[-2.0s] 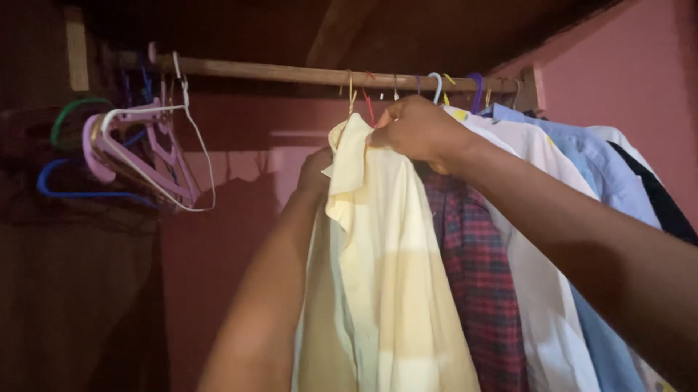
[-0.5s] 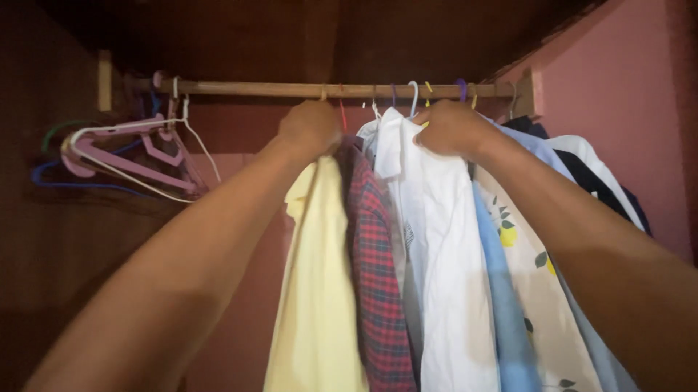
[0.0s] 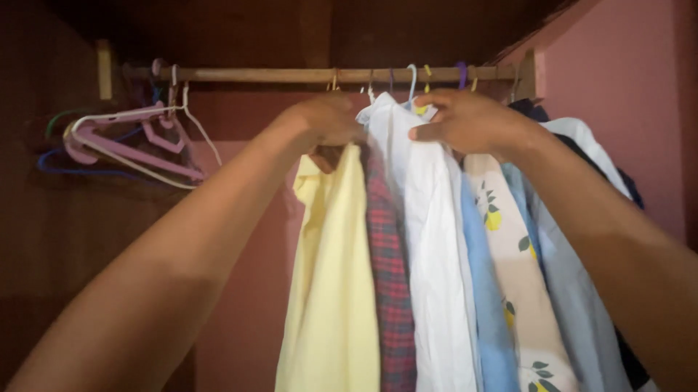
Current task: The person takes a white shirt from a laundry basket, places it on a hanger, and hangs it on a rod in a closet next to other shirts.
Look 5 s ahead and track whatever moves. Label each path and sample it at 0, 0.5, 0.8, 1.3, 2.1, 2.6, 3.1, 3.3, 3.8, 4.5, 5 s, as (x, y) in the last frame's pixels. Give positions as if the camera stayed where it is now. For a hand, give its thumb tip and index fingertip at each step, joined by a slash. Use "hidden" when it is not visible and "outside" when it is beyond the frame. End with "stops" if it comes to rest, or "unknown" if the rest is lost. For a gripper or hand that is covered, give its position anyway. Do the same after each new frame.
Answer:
white wire hanger: (153, 147) (153, 147) (153, 147) (193, 157) (234, 145) (258, 178) (178, 249) (114, 334) outside hidden hidden
pale yellow shirt on hanger: (333, 272) (341, 278) (341, 329) (341, 329) (341, 329) (341, 329) (341, 329) (341, 329) (341, 329) hidden hidden
left hand: (364, 144)/(354, 141) (352, 119)/(348, 128) (275, 103)/(267, 103) (196, 108)/(195, 89) (230, 94)/(231, 91) (255, 139)/(255, 126) (131, 174)/(132, 165) (56, 285)/(54, 277) outside unknown
right hand: (410, 137)/(415, 108) (351, 120)/(345, 107) (292, 91)/(287, 86) (220, 111)/(209, 118) (244, 95)/(238, 106) (281, 146)/(279, 144) (224, 215)/(221, 204) (183, 261)/(184, 257) outside unknown

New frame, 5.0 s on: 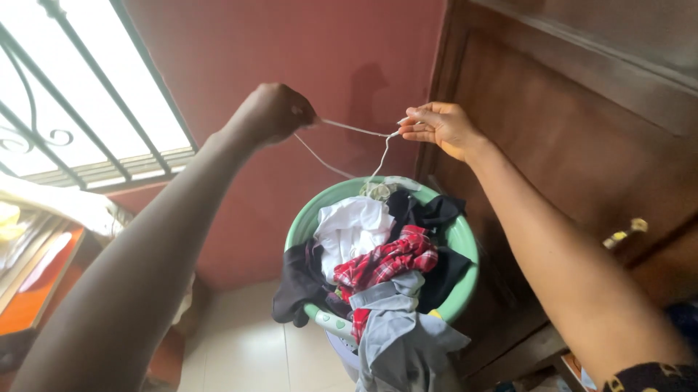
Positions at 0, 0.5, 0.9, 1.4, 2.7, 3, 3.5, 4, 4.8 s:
white wire hanger: (338, 146) (330, 159) (323, 192) (329, 184) (381, 192) stops
white shirt with dark label: (352, 231) (352, 231) (352, 231) (352, 231) (355, 207) (377, 165) (358, 209) (294, 245) (256, 357)
left hand: (311, 120)/(312, 118) (308, 136)/(309, 136) (300, 177)/(301, 177) (309, 180)/(311, 178) (356, 216)/(347, 181) (353, 242)/(330, 220) (338, 228)/(337, 209) (265, 236)/(268, 220) (238, 291)/(236, 278)
right hand: (413, 108)/(410, 116) (389, 135)/(387, 142) (367, 177)/(368, 183) (355, 176)/(360, 177) (371, 207)/(373, 190) (406, 147)/(401, 143) (385, 167)/(364, 175) (336, 221)/(322, 211) (252, 300)/(247, 294)

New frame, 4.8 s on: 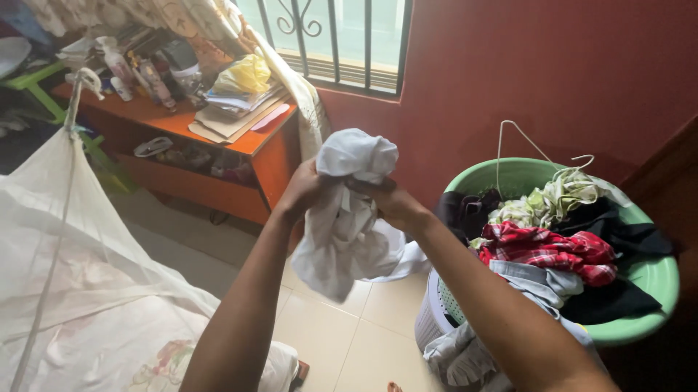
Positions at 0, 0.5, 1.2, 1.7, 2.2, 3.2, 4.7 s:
white shirt with dark label: (347, 212) (336, 217) (361, 221) (379, 224) (352, 215) (351, 241) (352, 240)
left hand: (343, 169)/(346, 159) (329, 164)/(331, 165) (349, 160)/(337, 174) (351, 193)/(346, 188) (344, 161)/(323, 153) (341, 187)/(340, 189) (341, 169)/(342, 173)
right hand: (350, 183)/(347, 177) (353, 187)/(356, 176) (366, 159)/(366, 164) (375, 141)/(374, 145) (370, 161)/(370, 162) (359, 173)/(351, 152) (358, 165)/(362, 173)

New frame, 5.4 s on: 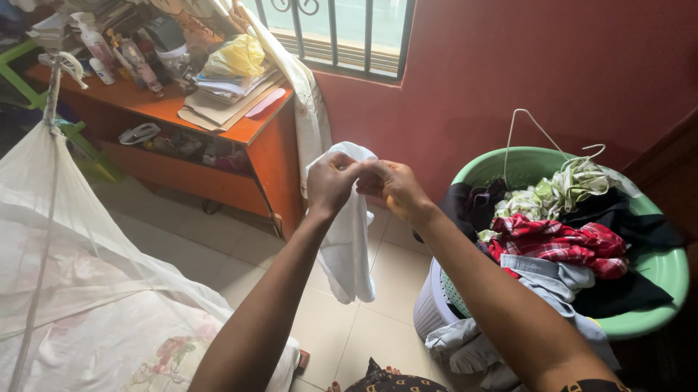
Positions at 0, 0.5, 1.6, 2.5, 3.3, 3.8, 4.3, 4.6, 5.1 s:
white shirt with dark label: (346, 226) (356, 235) (346, 226) (359, 247) (355, 240) (361, 245) (353, 254) (372, 244) (357, 255)
left hand: (357, 165)/(354, 167) (345, 170)/(349, 172) (352, 172)/(345, 177) (360, 183)/(363, 184) (367, 186)/(368, 185) (375, 183)/(378, 181) (376, 214)/(365, 207) (375, 210)/(372, 207) (371, 192)/(371, 193)
right hand: (368, 161)/(361, 168) (362, 171)/(359, 174) (393, 153)/(388, 158) (377, 184)/(374, 185) (376, 185)/(375, 187) (387, 180)/(382, 183) (390, 166)/(392, 169) (394, 160)/(395, 164) (378, 193)/(377, 194)

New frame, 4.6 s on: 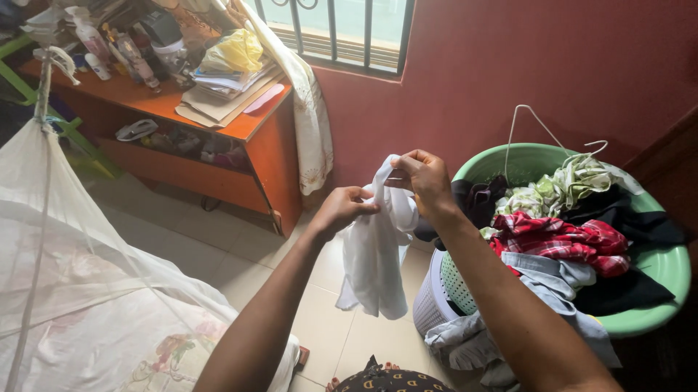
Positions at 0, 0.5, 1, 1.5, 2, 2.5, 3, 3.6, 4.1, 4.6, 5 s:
white shirt with dark label: (374, 242) (359, 253) (361, 252) (368, 244) (369, 243) (372, 238) (382, 238) (374, 224) (360, 253) (369, 249) (375, 240)
left hand: (377, 208)/(374, 205) (373, 190)/(373, 191) (374, 190)/(372, 190) (374, 188)/(372, 188) (376, 188)/(378, 186) (364, 180)/(364, 187) (385, 196)/(376, 201) (374, 190)/(369, 189) (369, 183)/(367, 183) (376, 182)/(374, 182) (379, 180)/(383, 178)
right hand: (396, 157)/(397, 162) (380, 190)/(379, 191) (387, 189)/(382, 191) (386, 188)/(384, 189) (385, 187)/(385, 191) (419, 161)/(413, 165) (413, 151)/(408, 155) (407, 147)/(407, 149) (381, 193)/(379, 193) (388, 183)/(384, 184) (395, 177)/(392, 182)

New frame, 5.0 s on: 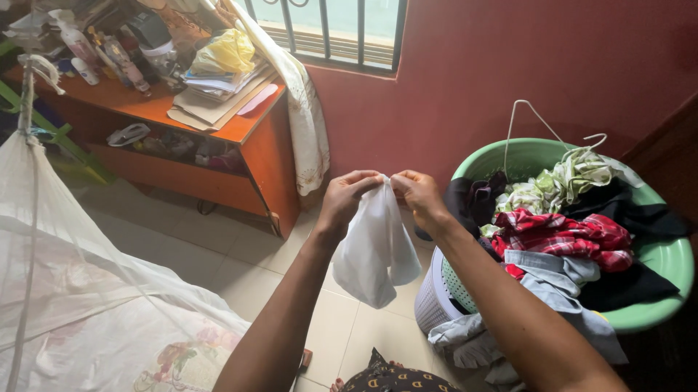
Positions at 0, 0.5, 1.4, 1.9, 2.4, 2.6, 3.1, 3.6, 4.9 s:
white shirt with dark label: (375, 242) (370, 242) (371, 260) (367, 257) (370, 250) (374, 243) (389, 233) (378, 254) (384, 243)
left hand: (376, 182)/(380, 180) (387, 216)/(362, 205) (377, 189)/(378, 191) (379, 195)/(375, 194) (372, 182)/(375, 183) (376, 191)/(365, 198) (390, 199)/(387, 201) (379, 182)/(384, 188) (377, 194)/(371, 187)
right hand: (392, 178)/(389, 183) (416, 148)/(412, 150) (391, 190)/(386, 190) (386, 188)/(383, 192) (397, 184)/(391, 187) (420, 157)/(414, 164) (415, 146)/(413, 148) (401, 171)/(398, 173) (387, 160)/(388, 164)

